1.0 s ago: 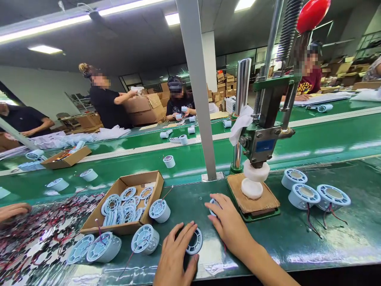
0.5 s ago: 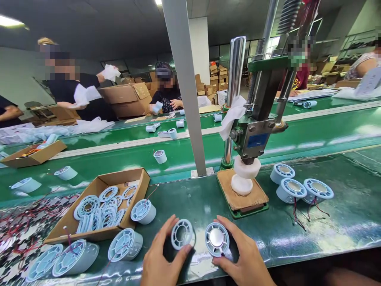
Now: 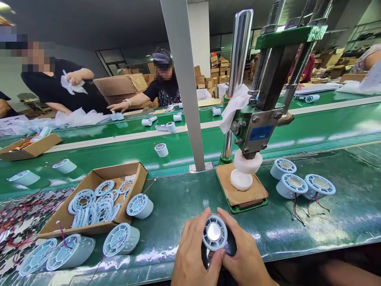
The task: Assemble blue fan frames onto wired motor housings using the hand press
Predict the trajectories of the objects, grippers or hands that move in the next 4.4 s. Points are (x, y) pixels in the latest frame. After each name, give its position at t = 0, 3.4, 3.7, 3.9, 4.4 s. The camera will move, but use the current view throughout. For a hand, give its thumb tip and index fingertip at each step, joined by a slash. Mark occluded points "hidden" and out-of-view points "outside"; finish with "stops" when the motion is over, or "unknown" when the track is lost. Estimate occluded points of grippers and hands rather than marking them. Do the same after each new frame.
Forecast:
blue wired motor housing: (215, 236) (273, 195) (282, 197) (285, 195) (285, 195)
blue fan frame ring: (214, 232) (275, 192) (284, 194) (287, 191) (287, 191)
blue wired motor housing: hidden (180, 207) (180, 207) (180, 207) (211, 231)
blue fan frame ring: hidden (164, 238) (172, 242) (169, 251) (176, 247)
left hand: (212, 247)/(209, 213) (146, 225)/(157, 223) (162, 248)/(170, 234) (168, 258)/(173, 237) (177, 259)/(170, 227)
right hand: (221, 242)/(218, 214) (266, 199)/(263, 182) (281, 203)/(276, 185) (201, 216)/(189, 197) (213, 239)/(201, 222)

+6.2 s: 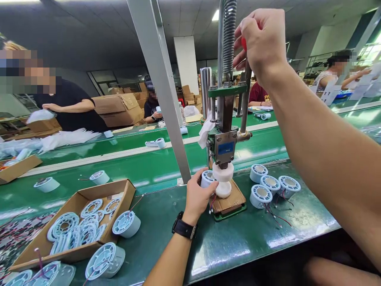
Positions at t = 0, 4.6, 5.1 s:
blue wired motor housing: hidden (186, 245) (201, 241)
press lever with red knob: (245, 41) hidden (254, 33)
left hand: (218, 182)/(210, 170) (55, 227)/(52, 220) unknown
right hand: (274, 35)/(267, 57) (180, 252)/(173, 242) unknown

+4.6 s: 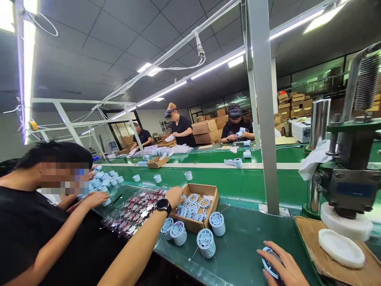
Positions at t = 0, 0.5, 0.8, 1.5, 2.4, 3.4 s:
blue wired motor housing: (272, 264) (299, 268) (319, 271) (321, 270) (308, 267) (305, 265)
blue fan frame ring: hidden hidden hidden (276, 263) (308, 262) (305, 260)

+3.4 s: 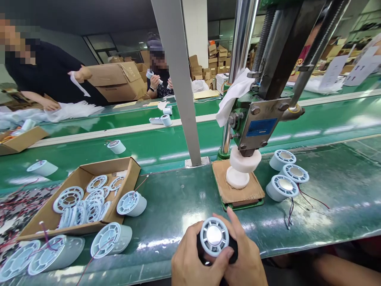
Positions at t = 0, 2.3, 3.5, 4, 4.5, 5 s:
blue wired motor housing: (214, 240) (241, 191) hidden (285, 179) stops
blue fan frame ring: (214, 236) (242, 181) hidden (288, 176) stops
blue wired motor housing: hidden (84, 154) (84, 154) (116, 141) (146, 150) (181, 244)
blue fan frame ring: hidden hidden (179, 234) (180, 223) (181, 213) (207, 239)
left hand: (226, 243)/(207, 226) (96, 178)/(99, 177) (145, 219)/(145, 197) (145, 153)/(143, 149) (165, 152)/(162, 146) (188, 211)/(182, 203)

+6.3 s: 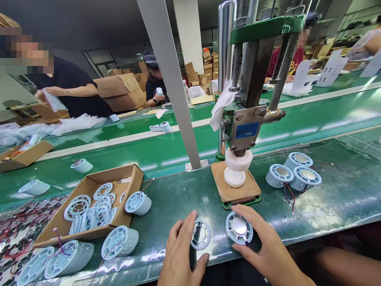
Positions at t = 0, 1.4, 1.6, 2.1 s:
blue wired motor housing: (239, 228) (205, 223) (209, 234) (251, 166)
blue fan frame ring: (199, 234) (212, 232) (210, 231) (233, 160)
left hand: (199, 251)/(197, 216) (215, 241)/(203, 215) (215, 232)/(205, 210) (246, 167)/(237, 156)
right hand: (239, 239)/(232, 213) (221, 241)/(211, 215) (231, 237)/(213, 205) outside

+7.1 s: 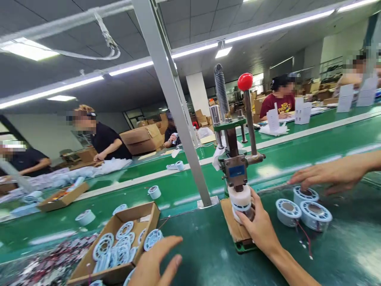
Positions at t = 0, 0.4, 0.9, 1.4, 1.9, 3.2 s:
blue wired motor housing: (242, 209) (255, 209) hidden hidden hidden (287, 202)
blue fan frame ring: (241, 204) (256, 206) hidden hidden hidden (288, 198)
blue wired motor housing: (154, 191) (154, 191) (159, 193) (205, 248) (203, 251) (231, 264)
left hand: (168, 238)/(173, 226) (156, 185)/(155, 181) (168, 190)/(166, 186) (207, 228)/(193, 232) (131, 232)/(128, 227) (218, 279)/(205, 239)
right hand: (237, 209)/(245, 188) (253, 217)/(254, 200) unknown

